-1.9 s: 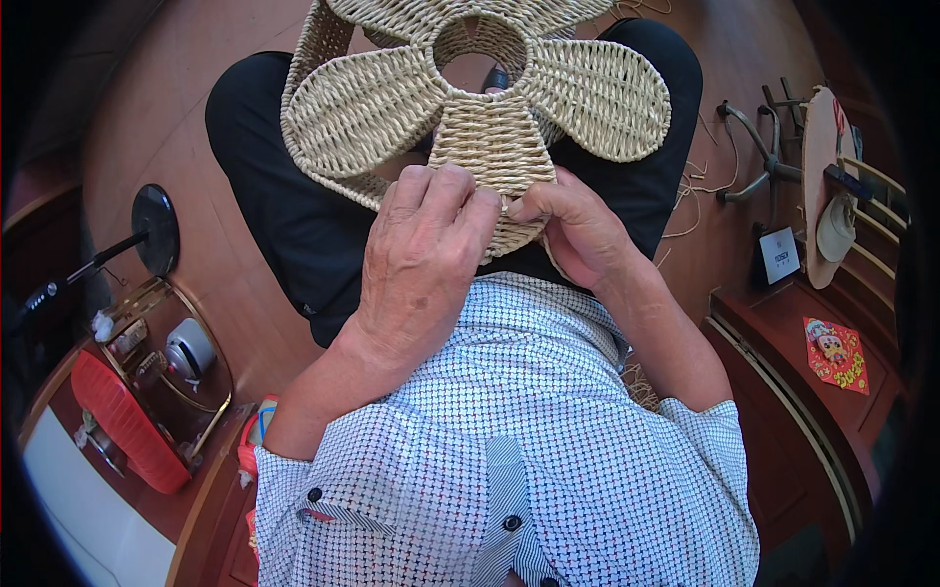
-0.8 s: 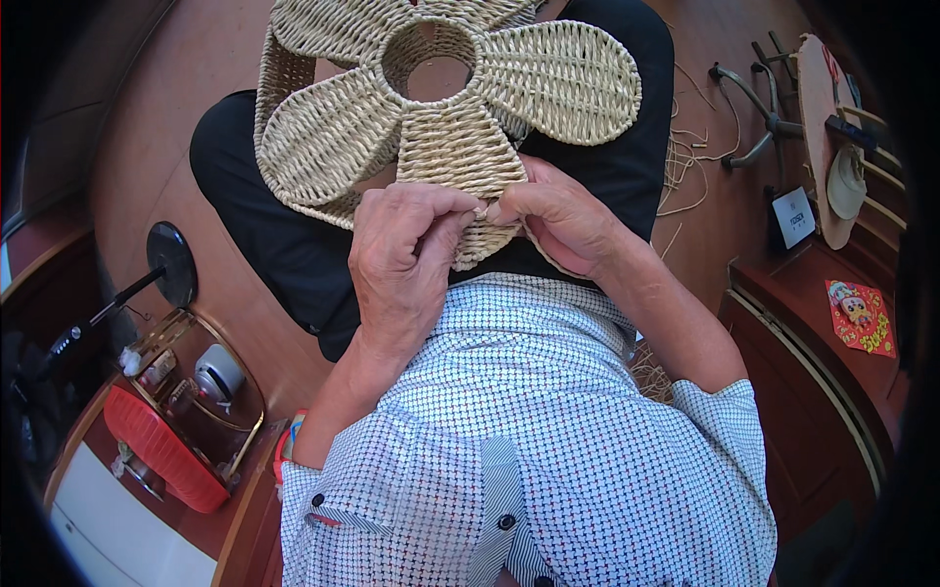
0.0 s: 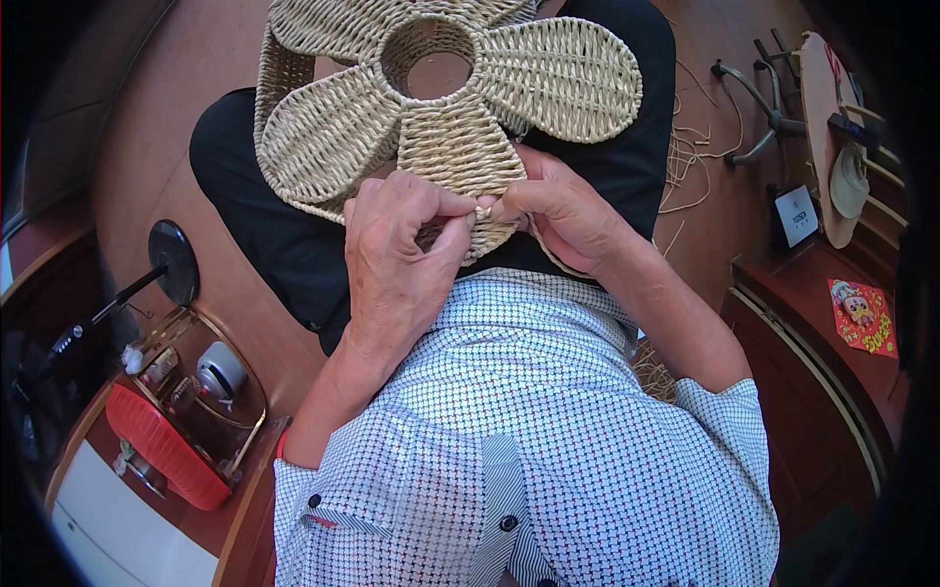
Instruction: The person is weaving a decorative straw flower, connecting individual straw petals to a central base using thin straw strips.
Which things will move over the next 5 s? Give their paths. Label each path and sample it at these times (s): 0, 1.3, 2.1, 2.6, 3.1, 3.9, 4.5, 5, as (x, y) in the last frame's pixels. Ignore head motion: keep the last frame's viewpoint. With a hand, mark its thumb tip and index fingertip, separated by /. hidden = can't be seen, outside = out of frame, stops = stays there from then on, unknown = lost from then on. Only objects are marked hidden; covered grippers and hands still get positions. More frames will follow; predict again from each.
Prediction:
thin twisted straw strip: (546, 252) (470, 205) (490, 207) (529, 215) (540, 202) (512, 199) (532, 195) (594, 179)
left hand: (459, 218)/(458, 211) (431, 227)/(433, 208) (462, 223)/(456, 213) (465, 217)/(454, 211) (467, 213)/(454, 212) (485, 216)/(483, 194) (512, 213)/(508, 196) (498, 204)/(490, 197)
right hand: (495, 207)/(461, 149) (490, 208)/(474, 171) (505, 213)/(488, 169) (546, 221)/(534, 214) (561, 201)/(560, 187) (533, 212)/(534, 191) (545, 217)/(548, 194) (542, 191)/(525, 184)

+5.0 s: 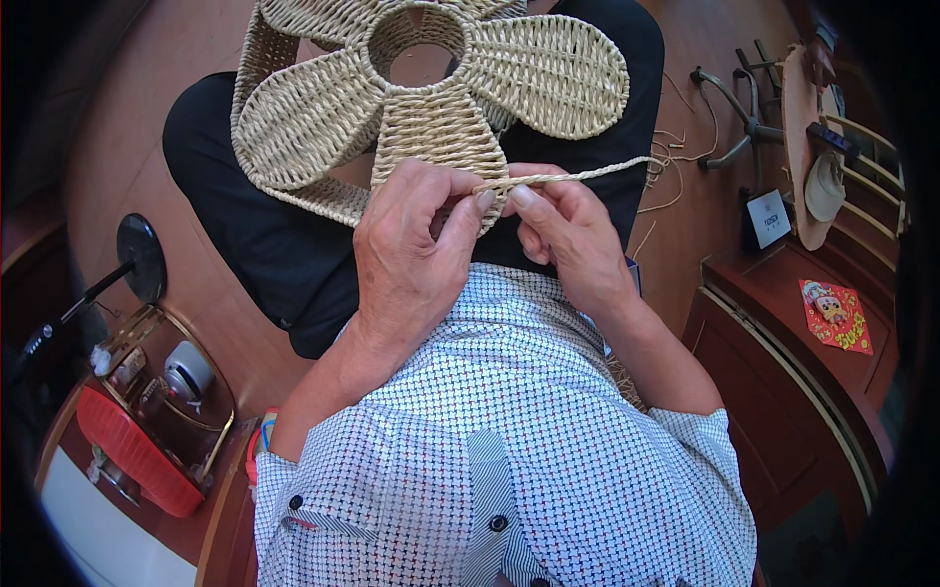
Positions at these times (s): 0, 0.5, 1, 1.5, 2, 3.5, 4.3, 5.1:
thin twisted straw strip: (576, 176) (575, 167) (571, 141) (572, 171) (584, 198) (572, 130) (565, 96) (577, 94)
left hand: (478, 198)/(470, 190) (471, 193)/(462, 189) (457, 185)/(449, 179) (456, 199)/(460, 187) (466, 218)/(482, 187) (459, 233)/(475, 151) (502, 214)/(512, 189) (505, 210)/(515, 192)
right hand: (523, 186)/(504, 179) (515, 185)/(498, 191) (488, 191)/(500, 195) (491, 191)/(503, 191) (490, 186)/(488, 181) (516, 208)/(513, 196) (525, 211)/(525, 210) (526, 209)/(528, 214)

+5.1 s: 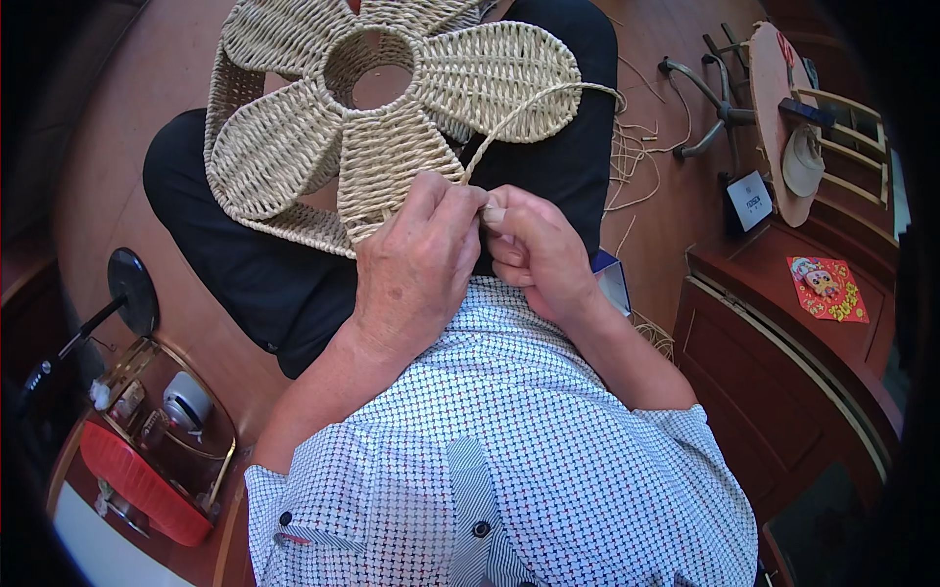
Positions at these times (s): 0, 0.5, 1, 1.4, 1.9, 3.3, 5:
thin twisted straw strip: (532, 100) (531, 106) (522, 116) (532, 127) (535, 159) (562, 199) (522, 133)
left hand: (470, 222)/(478, 204) (472, 225)/(480, 205) (472, 227)/(479, 209) (472, 232)/(484, 214) (468, 233)/(483, 215) (469, 222)/(472, 215) (403, 212)/(400, 207)
right hand: (492, 219)/(495, 224) (502, 232)/(507, 222) (489, 251)/(496, 239) (497, 247)/(514, 232) (550, 250)/(564, 250) (629, 169)/(630, 174) (449, 210)/(457, 173)

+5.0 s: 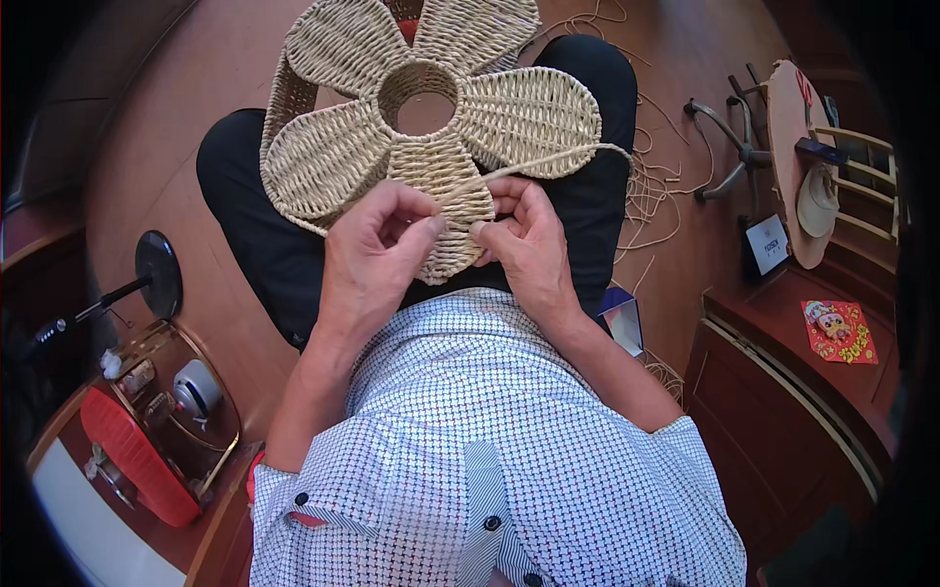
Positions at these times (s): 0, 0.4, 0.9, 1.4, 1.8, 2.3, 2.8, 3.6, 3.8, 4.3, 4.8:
thin twisted straw strip: (546, 158) (555, 194) (555, 201) (553, 201) (551, 198) (548, 205) (546, 207) (291, 256) (254, 288) (262, 300) (389, 324)
left hand: (435, 221)/(432, 216) (414, 208)/(415, 197) (399, 230)/(400, 218) (416, 231)/(414, 223) (428, 229)/(422, 221) (413, 235)/(408, 230) (423, 230)/(409, 230) (174, 262)/(190, 269) (122, 296)/(134, 293) (381, 328)/(394, 336) (394, 336)/(388, 339)
right hand: (477, 225)/(487, 192) (474, 216)/(473, 190) (471, 217)/(450, 206) (472, 220)/(453, 198) (470, 220)/(452, 183) (469, 226)/(456, 181) (467, 227)/(463, 181) (500, 247)/(509, 232) (509, 229)/(517, 212) (391, 255)/(366, 262) (556, 101)/(518, 104)

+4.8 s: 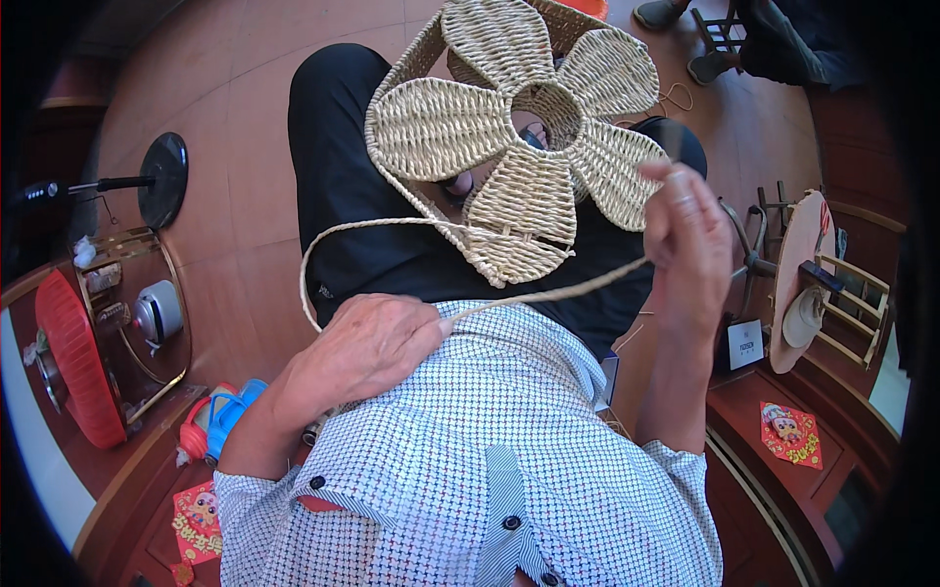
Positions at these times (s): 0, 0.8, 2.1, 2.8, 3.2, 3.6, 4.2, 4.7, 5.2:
thin twisted straw strip: (455, 314) (437, 258) (587, 283) (333, 164) (268, 62) (398, 95) (385, 95) (388, 92) (397, 81)
left hand: (442, 327)/(425, 329) (436, 223)/(442, 198) (474, 195)/(506, 182) (212, 154)/(211, 132) (66, 186)/(85, 122) (384, 193)/(392, 183) (447, 257)/(482, 228) (433, 258)/(475, 225) (439, 262)/(483, 230)
right hand: (675, 182)/(641, 170) (521, 245)/(531, 243) (708, 100)/(672, 153) (641, 145)/(599, 138) (420, 249)/(430, 219) (516, 215)/(523, 232) (522, 214)/(524, 231) (548, 226)/(536, 234) (549, 224)/(537, 231)

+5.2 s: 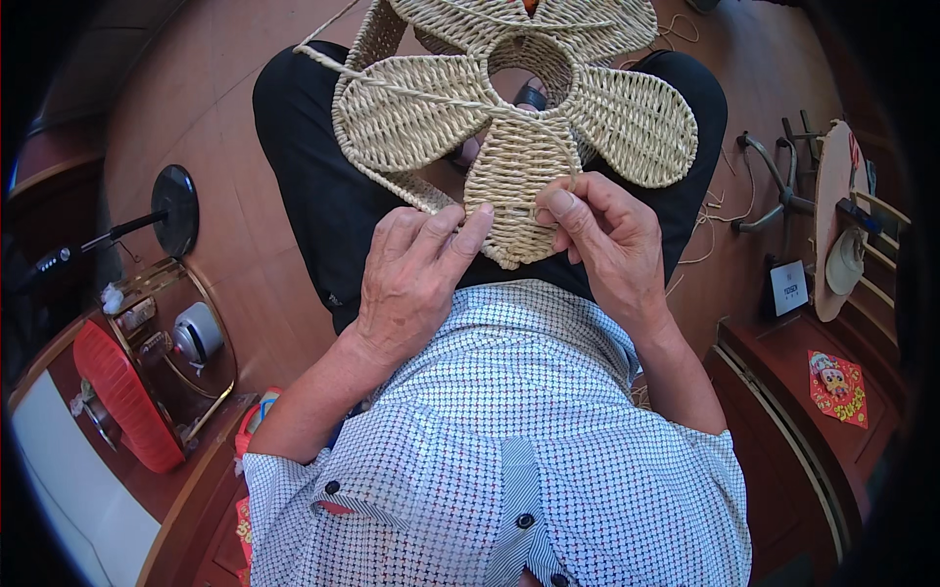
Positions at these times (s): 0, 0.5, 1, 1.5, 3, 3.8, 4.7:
thin twisted straw strip: (352, 75) (359, 77) (327, 159) (368, 147) (250, 214) (432, 206) (436, 207)
left hand: (447, 250)/(485, 210) (461, 237)/(478, 203) (453, 218)/(458, 161) (424, 202)/(429, 139) (56, 227)/(63, 219) (389, 217)/(401, 201) (401, 219)/(406, 212)
right hand: (553, 194)/(544, 201) (534, 230)/(532, 221) (513, 219)/(516, 206) (508, 225)/(512, 212) (551, 231)/(538, 191) (526, 214)/(515, 187) (524, 225)/(507, 196)

